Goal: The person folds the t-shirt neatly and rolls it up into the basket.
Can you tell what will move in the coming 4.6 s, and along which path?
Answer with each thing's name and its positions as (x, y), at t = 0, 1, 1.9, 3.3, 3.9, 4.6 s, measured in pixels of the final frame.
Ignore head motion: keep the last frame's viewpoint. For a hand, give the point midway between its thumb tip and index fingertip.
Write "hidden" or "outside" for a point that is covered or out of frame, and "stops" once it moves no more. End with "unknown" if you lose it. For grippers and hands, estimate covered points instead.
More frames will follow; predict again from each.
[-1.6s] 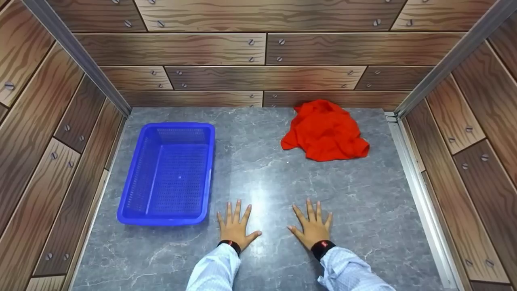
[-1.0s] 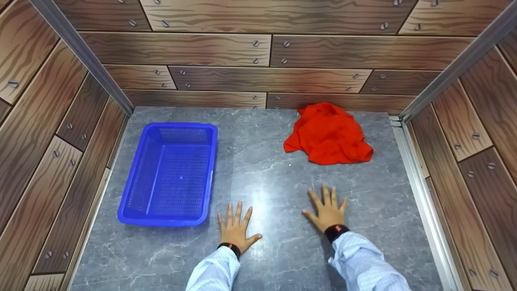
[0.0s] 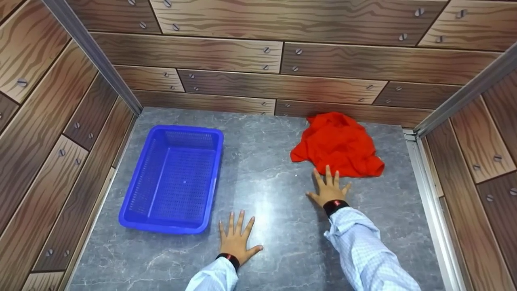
red t-shirt: (337, 146) (335, 152) (329, 181) (325, 201) (311, 202) (300, 209)
right hand: (316, 185) (316, 201) (309, 243) (332, 200) (309, 212) (297, 235)

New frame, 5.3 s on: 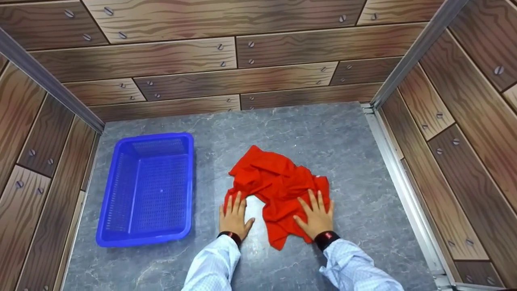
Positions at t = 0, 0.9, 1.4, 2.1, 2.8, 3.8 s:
red t-shirt: (279, 192) (279, 195) (281, 196) (294, 190) (299, 204) (287, 199)
left hand: (258, 211) (271, 213) (270, 220) (278, 222) (256, 196) (248, 195)
right hand: (303, 209) (328, 204) (334, 192) (370, 175) (358, 189) (342, 186)

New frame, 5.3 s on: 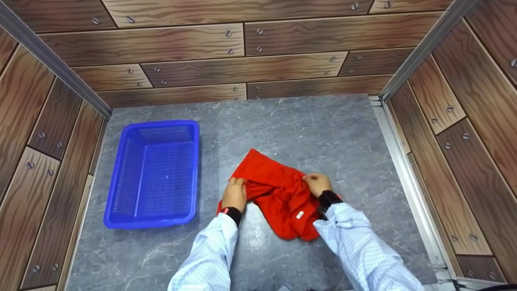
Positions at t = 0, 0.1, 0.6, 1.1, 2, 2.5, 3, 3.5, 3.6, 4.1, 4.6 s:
red t-shirt: (279, 192) (281, 192) (289, 190) (274, 197) (281, 199) (281, 201) (271, 204) (284, 202) (288, 200) (284, 204) (278, 163)
left hand: (254, 187) (251, 185) (248, 200) (253, 209) (245, 189) (237, 185) (232, 216) (225, 204) (225, 200) (235, 208) (227, 141)
right hand: (311, 180) (314, 174) (327, 155) (287, 222) (318, 177) (348, 179) (330, 210) (355, 184) (366, 177) (361, 199) unknown

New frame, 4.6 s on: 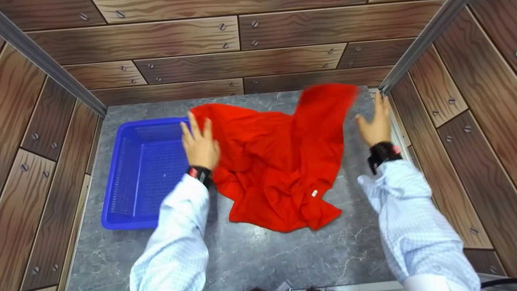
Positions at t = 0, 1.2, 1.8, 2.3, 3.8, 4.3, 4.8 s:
red t-shirt: (276, 160) (284, 168) (283, 172) (277, 144) (276, 145) (276, 143) (276, 139)
left hand: (223, 139) (245, 195) (261, 215) (261, 179) (253, 190) (244, 173) (244, 180)

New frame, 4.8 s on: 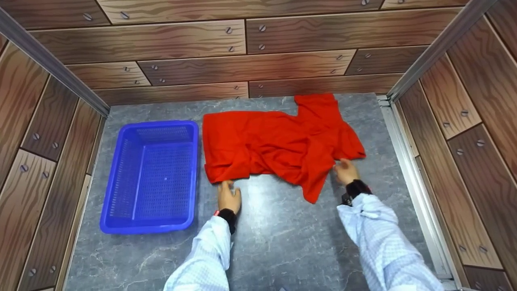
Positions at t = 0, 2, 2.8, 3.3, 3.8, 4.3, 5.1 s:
red t-shirt: (279, 145) (285, 176) (287, 178) (287, 169) (286, 173) (287, 174) (287, 178)
left hand: (246, 186) (235, 223) (252, 218) (254, 208) (227, 217) (213, 224) (212, 225)

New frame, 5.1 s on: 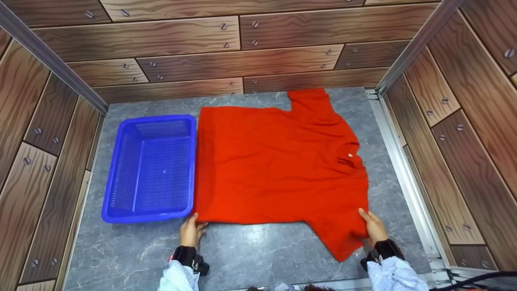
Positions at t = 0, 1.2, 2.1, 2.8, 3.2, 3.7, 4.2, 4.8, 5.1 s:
red t-shirt: (282, 167) (280, 144) (281, 145) (282, 156) (284, 167) (282, 180) (283, 183) (286, 186) (287, 187)
left hand: (210, 214) (218, 156) (240, 182) (243, 200) (242, 213) (240, 228) (245, 209) (247, 192) unknown

